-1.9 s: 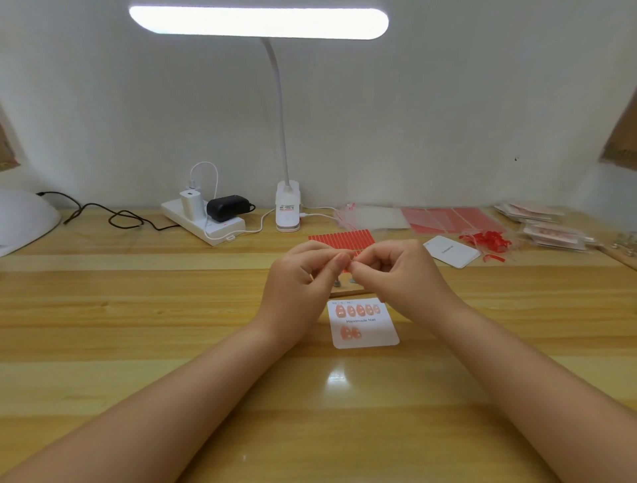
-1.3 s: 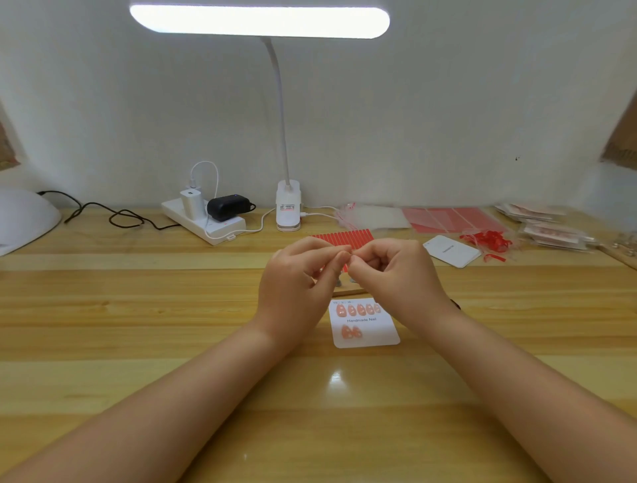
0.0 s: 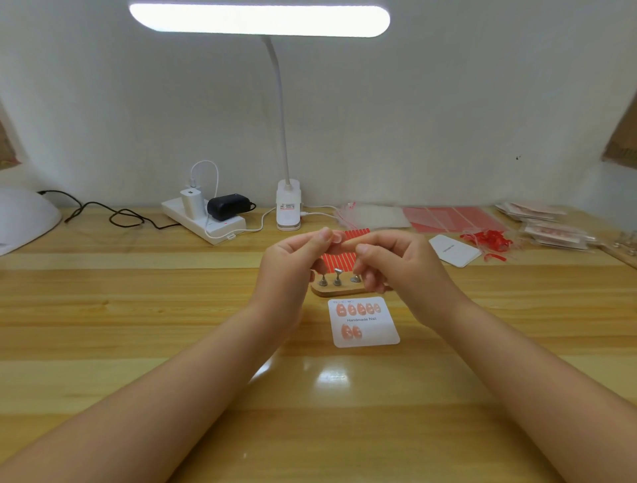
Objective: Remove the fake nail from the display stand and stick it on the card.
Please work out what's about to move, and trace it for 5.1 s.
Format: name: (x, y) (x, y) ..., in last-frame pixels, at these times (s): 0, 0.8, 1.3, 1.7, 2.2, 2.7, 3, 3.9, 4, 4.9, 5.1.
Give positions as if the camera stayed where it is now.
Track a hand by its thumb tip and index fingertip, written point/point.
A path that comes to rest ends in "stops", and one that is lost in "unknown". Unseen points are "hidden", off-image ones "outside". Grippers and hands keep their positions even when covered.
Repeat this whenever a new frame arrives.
white nail display card: (363, 322) (363, 322) (363, 322) (363, 322) (363, 322) (363, 322) (360, 320) (341, 274) (340, 272) (347, 266) (348, 266)
pink fake nail: (336, 238) (351, 237) (357, 247) (337, 239) (332, 245) hidden hidden (303, 229) (302, 229) (318, 237) (321, 238)
left hand: (329, 231)/(344, 239) (346, 238)/(354, 235) (352, 249)/(358, 238) (331, 237)/(339, 235) (328, 242)/(336, 239) (342, 270)/(339, 277) (341, 276)/(339, 284) (298, 228)/(304, 226) (296, 227)/(302, 225) (312, 239)/(315, 221) (319, 237)/(329, 232)
right hand: (352, 247)/(339, 249) (350, 246)/(346, 254) (355, 255)/(356, 266) (400, 232)/(407, 252) (392, 271)/(404, 278) (381, 339)/(382, 296) (379, 342)/(370, 288) (351, 279)/(354, 270) (352, 275)/(352, 269) (357, 267)/(357, 260) (357, 268)/(357, 263)

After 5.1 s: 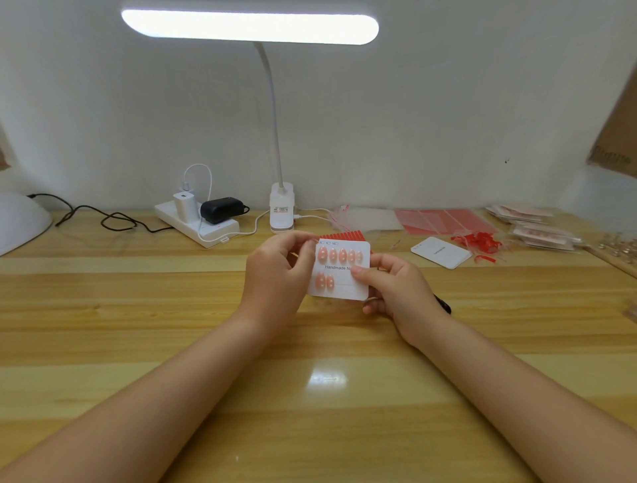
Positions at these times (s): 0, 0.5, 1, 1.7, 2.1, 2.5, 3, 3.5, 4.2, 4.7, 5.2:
white nail display card: (339, 269) (339, 270) (346, 256) (349, 234) (346, 229) (346, 229) (348, 230) (341, 238) (346, 274) (343, 309) (340, 323)
pink fake nail: (314, 241) (330, 248) (334, 244) (341, 238) (346, 246) (345, 245) (347, 250) (346, 282) (343, 331) stops
left hand: (311, 240)/(321, 235) (330, 249)/(325, 256) (331, 246)/(317, 241) (338, 242)/(339, 218) (349, 248)/(345, 225) (349, 245)/(342, 222) (344, 250)/(345, 235) (346, 252)/(346, 251) (345, 306)/(329, 211) (347, 340)/(349, 274) (323, 278)/(318, 268)
right hand: (349, 270)/(349, 266) (346, 268)/(347, 264) (357, 255)/(356, 252) (359, 234)/(358, 235) (356, 232)/(354, 231) (358, 231)/(354, 230) (360, 230)/(357, 229) (354, 239)/(353, 236) (354, 273)/(354, 271) (357, 263)/(363, 286) (367, 270)/(365, 280)

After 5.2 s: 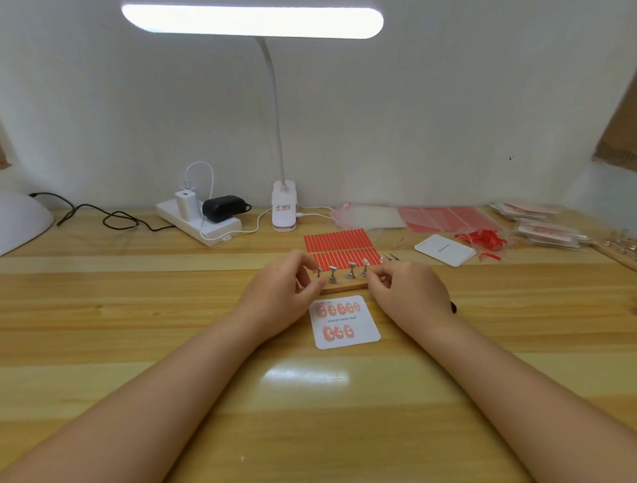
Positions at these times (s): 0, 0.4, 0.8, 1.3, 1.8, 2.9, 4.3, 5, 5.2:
pink fake nail: (365, 262) (365, 268) (354, 264) (341, 270) (299, 241) (323, 256) (336, 272) hidden hidden
metal nail holder peg: (364, 272) (363, 276) (352, 275) (344, 278) (341, 279) hidden hidden (364, 273) (364, 273)
left hand: (327, 277)/(322, 266) (328, 281)/(321, 273) (336, 266)/(323, 254) (341, 273)/(338, 269) (291, 236)/(306, 243) (323, 253)/(331, 266) (341, 275)/(334, 265) (336, 279)/(330, 271) (332, 279)/(326, 273)
right hand: (371, 268)/(369, 279) (364, 265)/(364, 275) (357, 272)/(354, 274) (348, 279)/(346, 280) (346, 281)/(342, 281) (359, 269)/(365, 278) (346, 265)/(346, 279) (353, 351)/(345, 288) (354, 351)/(345, 288)

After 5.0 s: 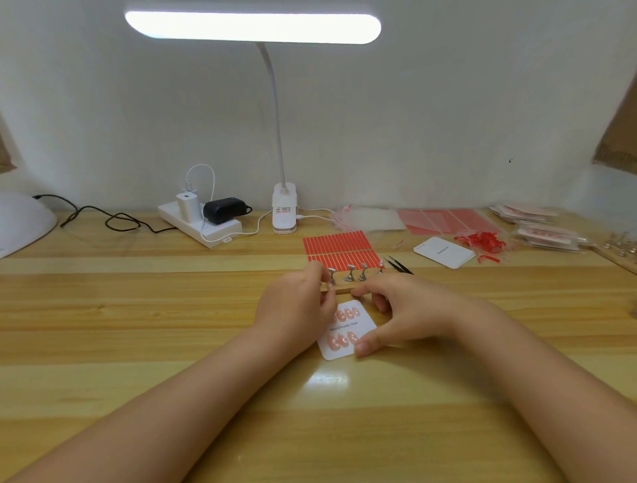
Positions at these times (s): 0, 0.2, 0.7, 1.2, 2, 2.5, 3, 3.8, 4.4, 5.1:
white nail display card: (345, 330) (345, 329) (335, 332) (324, 312) (337, 245) (340, 233) stops
pink fake nail: hidden hidden hidden (323, 250) (318, 229) (341, 241) (346, 248) stops
left hand: (335, 280)/(329, 272) (331, 281)/(325, 275) (321, 276)/(313, 279) (324, 250)/(323, 249) (314, 231)/(318, 230) (333, 244)/(334, 241) (344, 249)/(338, 252) (343, 247)/(339, 239) (337, 243)/(338, 240) (338, 243)/(338, 243)
right hand: (350, 352)/(344, 290) (352, 352)/(343, 290) (353, 353)/(345, 293) (355, 273)/(356, 296) (353, 247)/(342, 255) (356, 237)/(340, 246) stops

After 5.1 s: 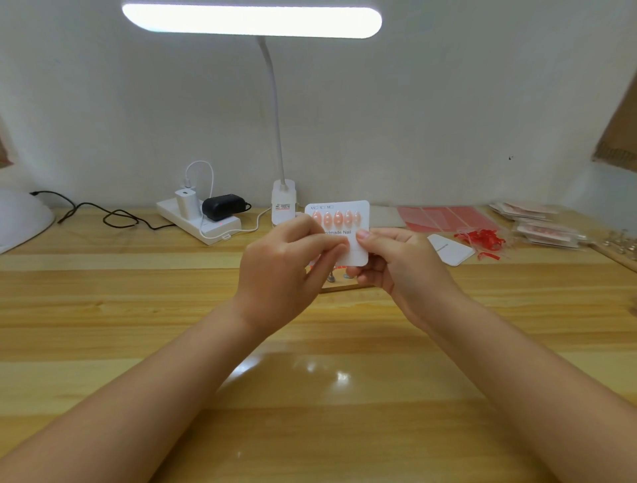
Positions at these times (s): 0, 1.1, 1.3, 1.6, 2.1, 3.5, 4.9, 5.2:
white nail display card: (337, 231) (348, 227) (350, 229) (350, 228) (351, 229) (351, 240) (362, 322) (362, 322)
pink fake nail: (346, 245) (357, 244) (360, 248) (376, 331) stops
left hand: (337, 240)/(338, 239) (328, 225)/(332, 226) (330, 228)/(334, 229) (330, 226)/(334, 225) (332, 226)/(335, 226) (362, 276)/(336, 199) (320, 270)/(306, 239) (317, 277)/(309, 240)
right hand: (355, 232)/(341, 245) (351, 243)/(345, 246) (354, 250)/(349, 245) (362, 236)/(348, 245) (360, 238)/(350, 245) (366, 243)/(354, 256) (376, 262)/(383, 276) (378, 262)/(387, 281)

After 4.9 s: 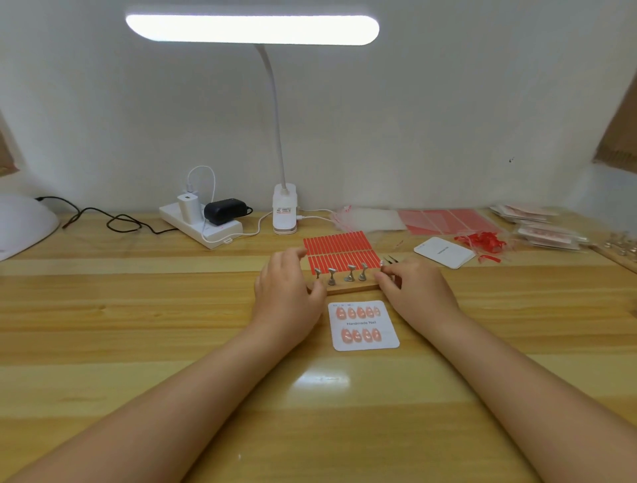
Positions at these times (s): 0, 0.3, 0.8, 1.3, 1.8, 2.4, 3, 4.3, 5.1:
small pink fake nail: (382, 263) (383, 266) (371, 258) (345, 272) (342, 271) (341, 265) (340, 270) stops
metal nail holder peg: hidden (383, 271) (372, 265) (346, 278) (345, 277) hidden hidden hidden hidden
left hand: (321, 273)/(306, 243) (317, 281)/(310, 244) (321, 265)/(318, 242) (347, 284)/(342, 274) (334, 263)/(340, 271) (339, 262)/(338, 256) (343, 273)/(339, 257) (337, 276)/(337, 271) (337, 277)/(339, 277)
right hand: (376, 265)/(383, 279) (378, 265)/(387, 284) (374, 266)/(369, 264) (353, 279)/(348, 276) (353, 279)/(346, 276) (345, 273)/(336, 272) (340, 276)/(340, 278) (346, 275)/(345, 277) (346, 276)/(343, 279)

